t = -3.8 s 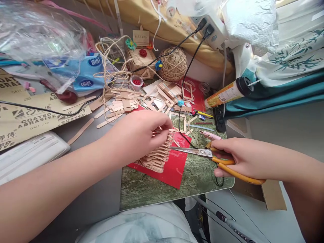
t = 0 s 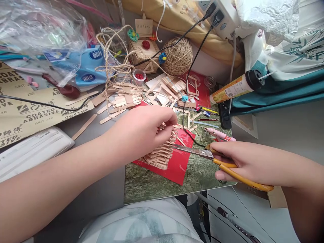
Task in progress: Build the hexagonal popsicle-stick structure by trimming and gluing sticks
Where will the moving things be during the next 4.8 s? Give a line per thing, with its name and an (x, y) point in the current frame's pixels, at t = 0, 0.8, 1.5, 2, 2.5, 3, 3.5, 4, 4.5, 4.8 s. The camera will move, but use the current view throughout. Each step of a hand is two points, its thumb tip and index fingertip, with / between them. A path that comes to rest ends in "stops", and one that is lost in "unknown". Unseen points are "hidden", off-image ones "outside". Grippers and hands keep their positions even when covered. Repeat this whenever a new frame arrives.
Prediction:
left hand: (169, 127)/(171, 129) (169, 128)/(172, 131) (169, 129)/(172, 132) (169, 129)/(173, 131) (171, 130)/(172, 132) (170, 130)/(173, 133) (170, 130)/(173, 133) (169, 130)/(173, 131) (169, 131)/(173, 135) (168, 132)/(173, 135)

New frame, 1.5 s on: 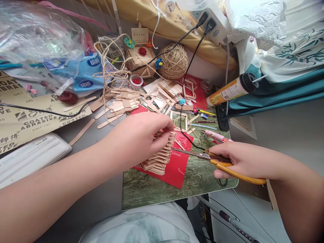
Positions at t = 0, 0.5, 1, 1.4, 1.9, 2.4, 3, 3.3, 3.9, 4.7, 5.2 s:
yellow-handled scissors: (216, 163) (216, 163) (214, 161) (216, 161) (214, 163) (215, 163) (217, 161) (217, 163) (189, 153) (194, 139) (197, 144)
hexagonal popsicle-stick structure: (157, 154) (158, 154) (158, 154) (158, 155) (158, 154) (158, 154) (159, 154) (159, 155) (161, 147) (159, 131) (160, 129)
left hand: (165, 133)/(168, 136) (165, 134)/(169, 135) (167, 134)/(169, 136) (166, 135)/(169, 137) (166, 134)/(169, 137) (165, 134)/(169, 135) (165, 136)/(169, 139) (165, 136)/(170, 139) (163, 130)/(165, 131) (158, 115)/(159, 113) (158, 116)/(161, 114)

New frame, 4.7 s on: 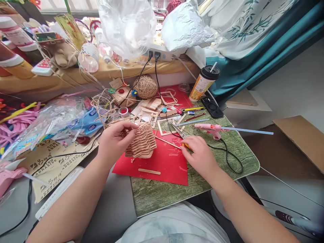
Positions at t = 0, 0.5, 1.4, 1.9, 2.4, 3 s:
yellow-handled scissors: (183, 137) (187, 140) (187, 140) (185, 141) (190, 141) (208, 156)
left hand: (134, 131)/(137, 129) (135, 131)/(138, 129) (139, 133)/(142, 134) (137, 129)/(137, 128) (139, 133)/(141, 132) (139, 134)/(142, 133)
right hand: (182, 146)/(180, 144) (147, 148)/(148, 137) (151, 147)/(152, 141) (186, 152)/(184, 145) (196, 151)/(196, 142) (211, 166)/(210, 149)

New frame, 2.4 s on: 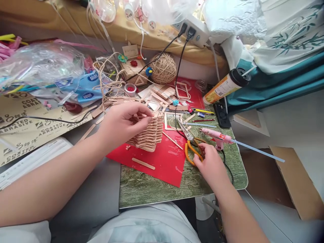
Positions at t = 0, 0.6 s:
yellow-handled scissors: (191, 142) (210, 164)
right hand: (196, 155)/(198, 146) (214, 176)/(214, 158)

